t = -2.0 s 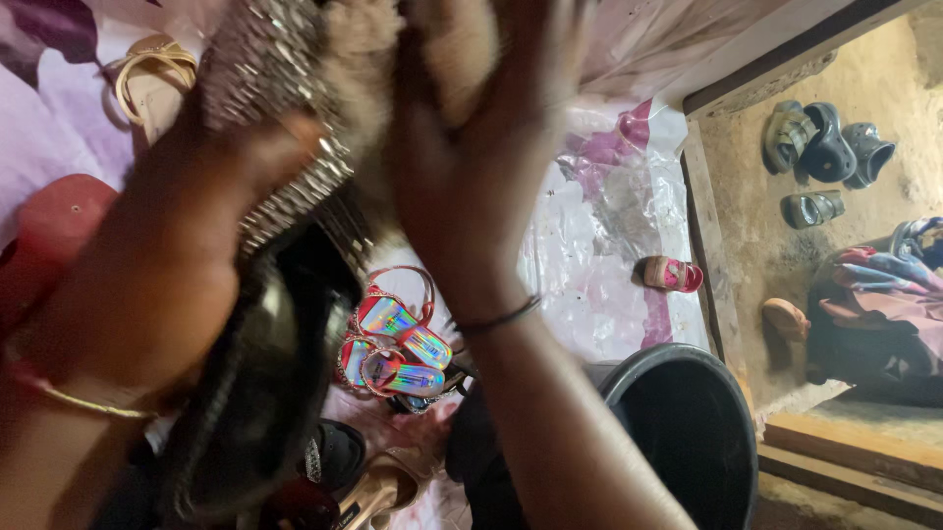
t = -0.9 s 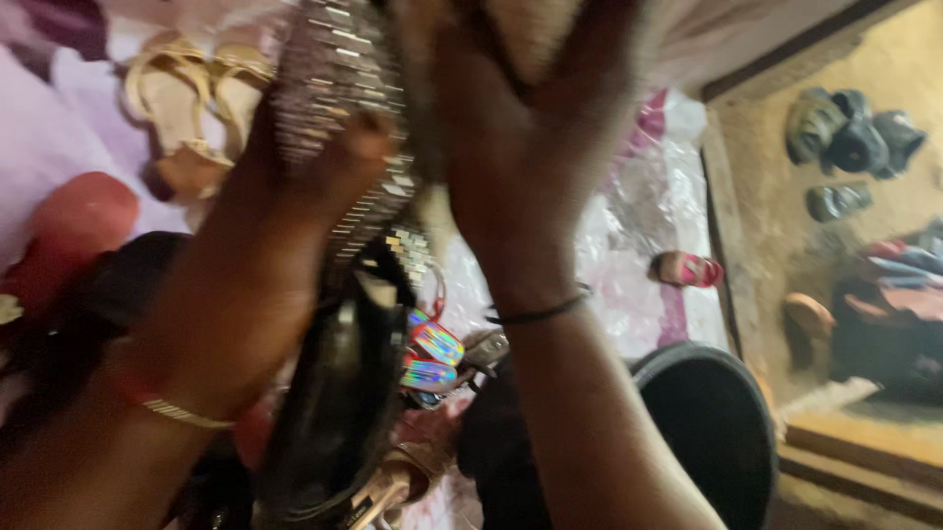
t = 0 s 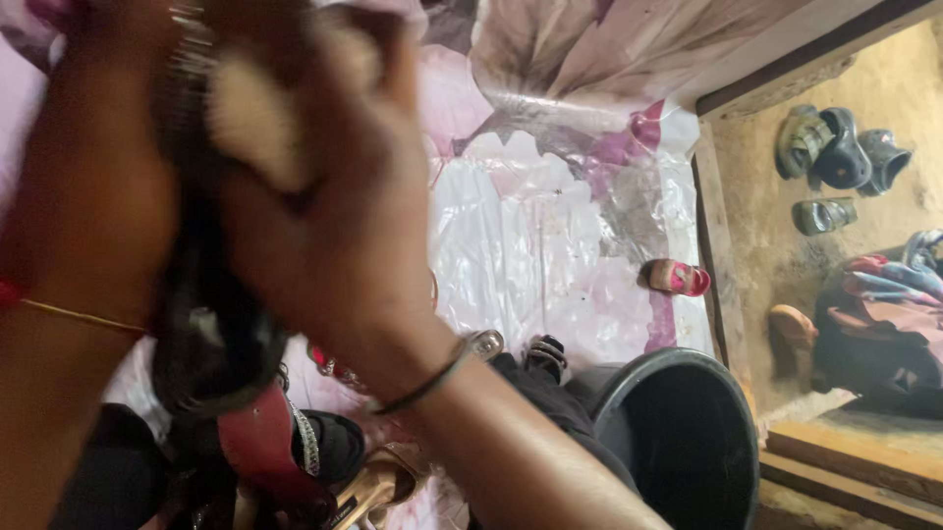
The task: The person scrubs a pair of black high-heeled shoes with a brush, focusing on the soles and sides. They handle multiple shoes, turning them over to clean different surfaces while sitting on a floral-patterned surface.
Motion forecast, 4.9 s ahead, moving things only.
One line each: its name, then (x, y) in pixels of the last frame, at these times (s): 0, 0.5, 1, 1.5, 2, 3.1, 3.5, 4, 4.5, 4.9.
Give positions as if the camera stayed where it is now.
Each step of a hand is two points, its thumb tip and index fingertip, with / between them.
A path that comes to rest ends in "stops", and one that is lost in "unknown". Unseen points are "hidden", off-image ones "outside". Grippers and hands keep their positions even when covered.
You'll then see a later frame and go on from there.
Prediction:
black high-heeled mule with rhinestone strap: (203, 221) (307, 260) (358, 263) (356, 264) (371, 276) (321, 204) (222, 91) (364, 139) (249, 101) (181, 7)
frayed beige cloth: (280, 103) (374, 106) (435, 108) (462, 97) (477, 86) (435, 62) (338, 75) (456, 66) (371, 54) (198, 144)
left hand: (168, 12)/(230, 54) (336, 131)/(324, 62) (367, 169)/(364, 108) (363, 157)/(350, 81) (403, 208)/(370, 62) (371, 227)/(370, 81) (251, 87)/(320, 100) (322, 129)/(330, 78) outside/(206, 13) (243, 115)/(229, 124)
right hand: (274, 158)/(300, 41) (398, 39)/outside (499, 23)/(520, 45) outside/(528, 36) outside/(559, 12) outside/(500, 12) (340, 125)/(402, 20) (424, 41)/outside (411, 61)/(400, 68) (202, 197)/(189, 57)

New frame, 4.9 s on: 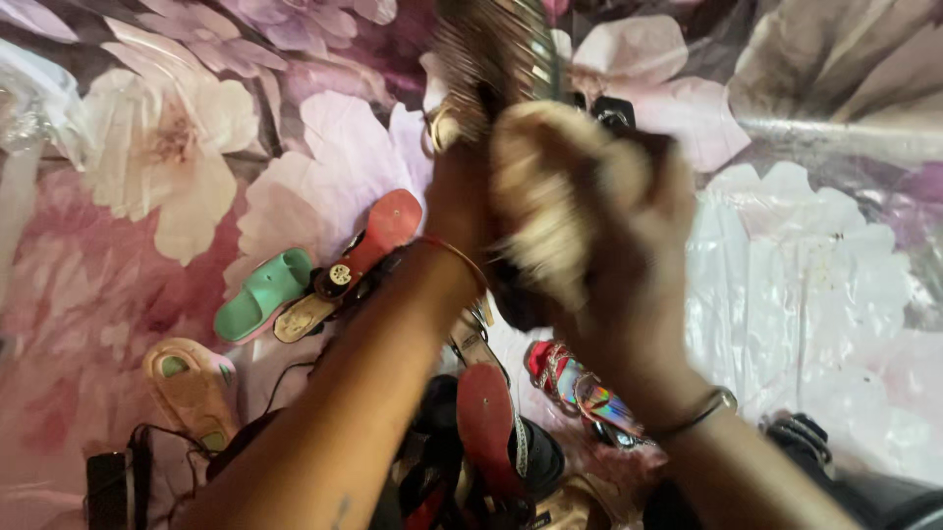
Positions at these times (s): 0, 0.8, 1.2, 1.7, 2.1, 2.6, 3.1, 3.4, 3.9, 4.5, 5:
black high-heeled mule with rhinestone strap: (498, 88) (570, 171) (388, 101) (418, 94) (427, 73) (592, 119) (437, 106) (495, 125) (446, 101) (598, 96) (521, 167)
frayed beige cloth: (548, 184) (665, 105) (564, 169) (634, 128) (580, 131) (693, 104) (648, 171) (630, 184) (537, 171) (574, 176) (562, 181)
left hand: (523, 165)/(508, 171) (565, 181)/(571, 180) (380, 69)/(421, 78) (362, 36)/(434, 71) (440, 36)/(452, 74) (560, 74)/(603, 94) (357, 66)/(415, 50) (448, 82)/(491, 83) (464, 89)/(501, 117) (551, 148)/(552, 121) (488, 111)/(542, 110)
right hand: (532, 222)/(570, 125) (642, 145)/(676, 60) (570, 187)/(583, 130) (630, 138)/(624, 79) (549, 168)/(608, 77) (717, 122)/(639, 107) (680, 170)/(636, 146) (589, 197)/(584, 177) (534, 209)/(549, 82) (584, 222)/(591, 173) (575, 242)/(584, 168)

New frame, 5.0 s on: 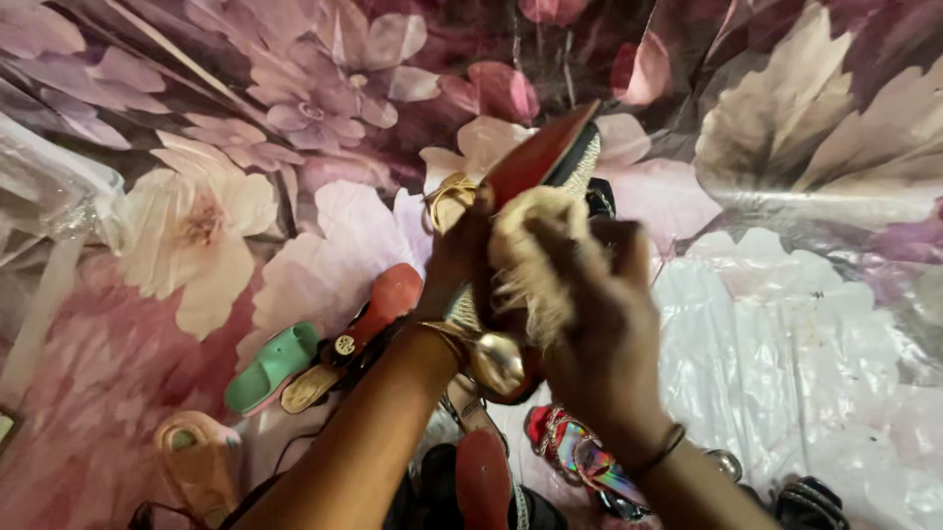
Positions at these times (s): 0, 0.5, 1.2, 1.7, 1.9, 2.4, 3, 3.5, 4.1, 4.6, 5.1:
black high-heeled mule with rhinestone strap: (508, 236) (537, 302) (602, 301) (592, 299) (553, 282) (533, 283) (540, 308) (520, 299) (521, 267) (549, 292) (545, 287)
frayed beige cloth: (538, 250) (588, 214) (805, 124) (771, 129) (619, 189) (602, 186) (633, 167) (585, 186) (629, 159) (654, 157) (632, 172)
left hand: (475, 190)/(525, 186) (509, 197)/(556, 192) (552, 249)/(570, 244) (554, 227)/(579, 224) (532, 181)/(573, 181) (495, 206)/(543, 203) (514, 230)/(570, 232) (495, 223)/(547, 223) (506, 224)/(553, 228) (533, 243)/(575, 252) (536, 236)/(577, 246)
right hand: (554, 303)/(556, 239) (586, 249)/(612, 173) (780, 173)/(810, 128) (736, 179)/(762, 149) (623, 238)/(658, 197) (612, 243)/(637, 164) (622, 205)/(658, 134) (583, 207)/(622, 130) (623, 217)/(670, 151) (645, 198)/(694, 142) (619, 208)/(650, 136)

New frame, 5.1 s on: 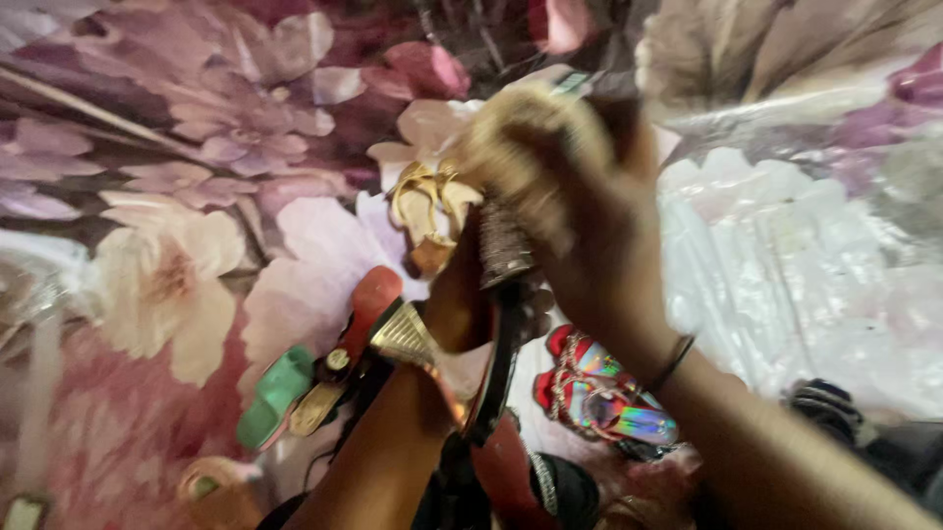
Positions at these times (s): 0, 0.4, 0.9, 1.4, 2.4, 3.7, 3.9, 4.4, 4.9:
black high-heeled mule with rhinestone strap: (505, 272) (581, 295) (635, 264) (564, 278) (543, 277) (422, 175) (394, 176) (423, 171) (422, 176)
frayed beige cloth: (530, 147) (679, 46) (846, 14) (792, 39) (602, 71) (469, 289) (467, 269) (459, 286) (451, 256)
left hand: (484, 225)/(527, 224) (539, 287)/(576, 300) (497, 230)/(534, 250) (549, 238)/(575, 236) (488, 212)/(504, 218) (355, 161)/(436, 148) (323, 156)/(433, 140) (352, 162)/(437, 153) (377, 169)/(466, 169)
right hand: (531, 186)/(535, 107) (802, 63)/(705, 78) (826, 37)/outside (787, 58)/(797, 2) (593, 112)/(616, 84) (473, 335)/(468, 263) (476, 307)/(484, 245) (463, 366)/(456, 270) (456, 306)/(455, 214)

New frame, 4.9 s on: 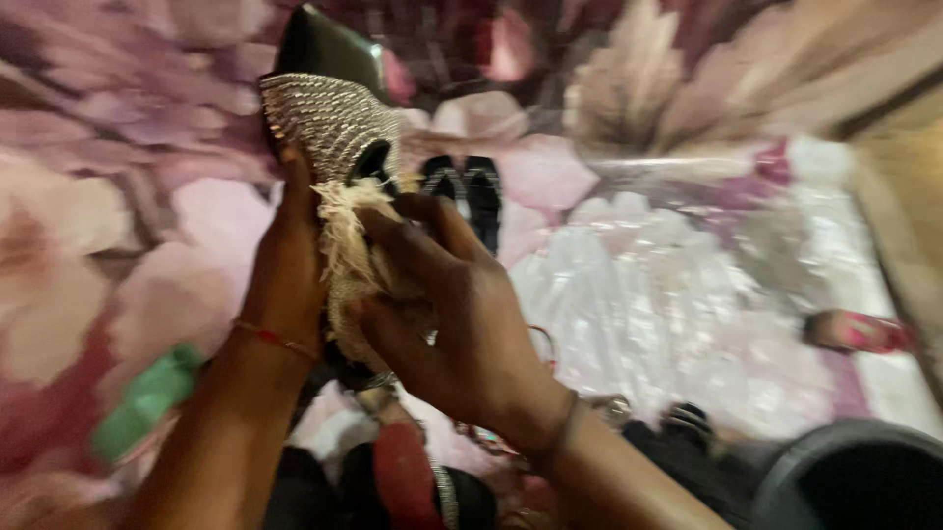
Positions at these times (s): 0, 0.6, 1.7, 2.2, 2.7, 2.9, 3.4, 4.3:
black high-heeled mule with rhinestone strap: (342, 169) (411, 235) (355, 200) (341, 181) (346, 173) (313, 162) (446, 277) (487, 267)
frayed beige cloth: (358, 250) (417, 272) (356, 303) (343, 339) (370, 310) (421, 176) (456, 172) (552, 119)
left hand: (293, 155)/(388, 170) (386, 225)/(383, 199) (289, 176)/(334, 173) (284, 141)/(297, 114) (334, 176)/(345, 134) (318, 178)/(330, 155) (481, 286)/(451, 215) (475, 296)/(440, 220)
right hand: (357, 301)/(367, 209) (396, 287)/(421, 249) (366, 367)/(376, 301) (360, 397)/(356, 320) (380, 348)/(394, 308) (456, 216)/(439, 173) (462, 218)/(464, 168) (540, 151)/(540, 107)

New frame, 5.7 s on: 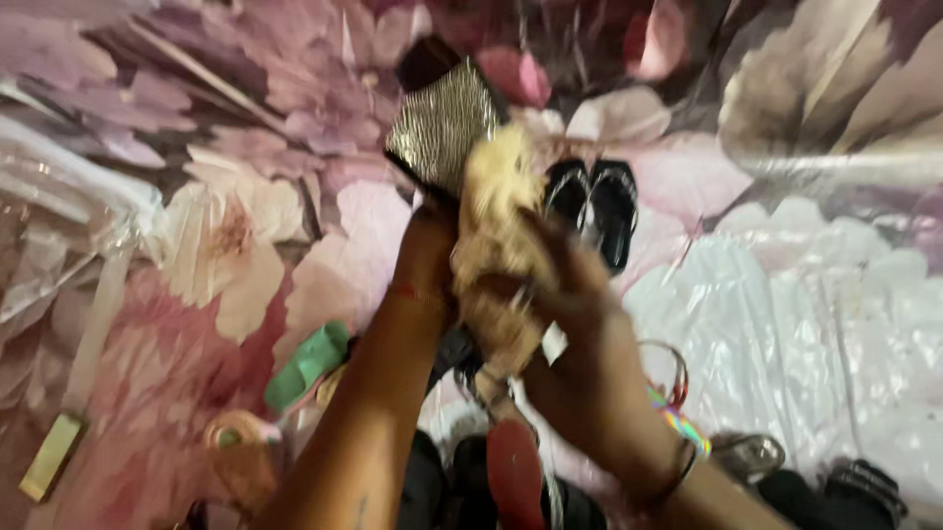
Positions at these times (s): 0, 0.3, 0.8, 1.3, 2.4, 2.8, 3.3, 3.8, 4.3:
black high-heeled mule with rhinestone strap: (449, 162) (603, 250) (518, 204) (481, 179) (601, 281) (595, 283) (502, 161) (481, 165) (543, 203)
frayed beige cloth: (501, 228) (703, 146) (583, 192) (500, 276) (688, 153) (667, 150) (550, 225) (519, 236) (596, 157)
left hand: (487, 212)/(503, 204) (586, 272)/(595, 271) (519, 246)/(529, 250) (508, 218)/(519, 222) (589, 288)/(605, 277) (569, 298)/(577, 304) (527, 206)/(529, 205) (499, 186)/(513, 184) (551, 201)/(544, 191)
right hand: (502, 321)/(489, 278) (670, 185)/(679, 143) (583, 220)/(583, 169) (498, 348)/(506, 277) (697, 185)/(727, 145) (677, 175)/(711, 124) (562, 260)/(572, 213) (533, 278)/(538, 238) (588, 204)/(605, 165)

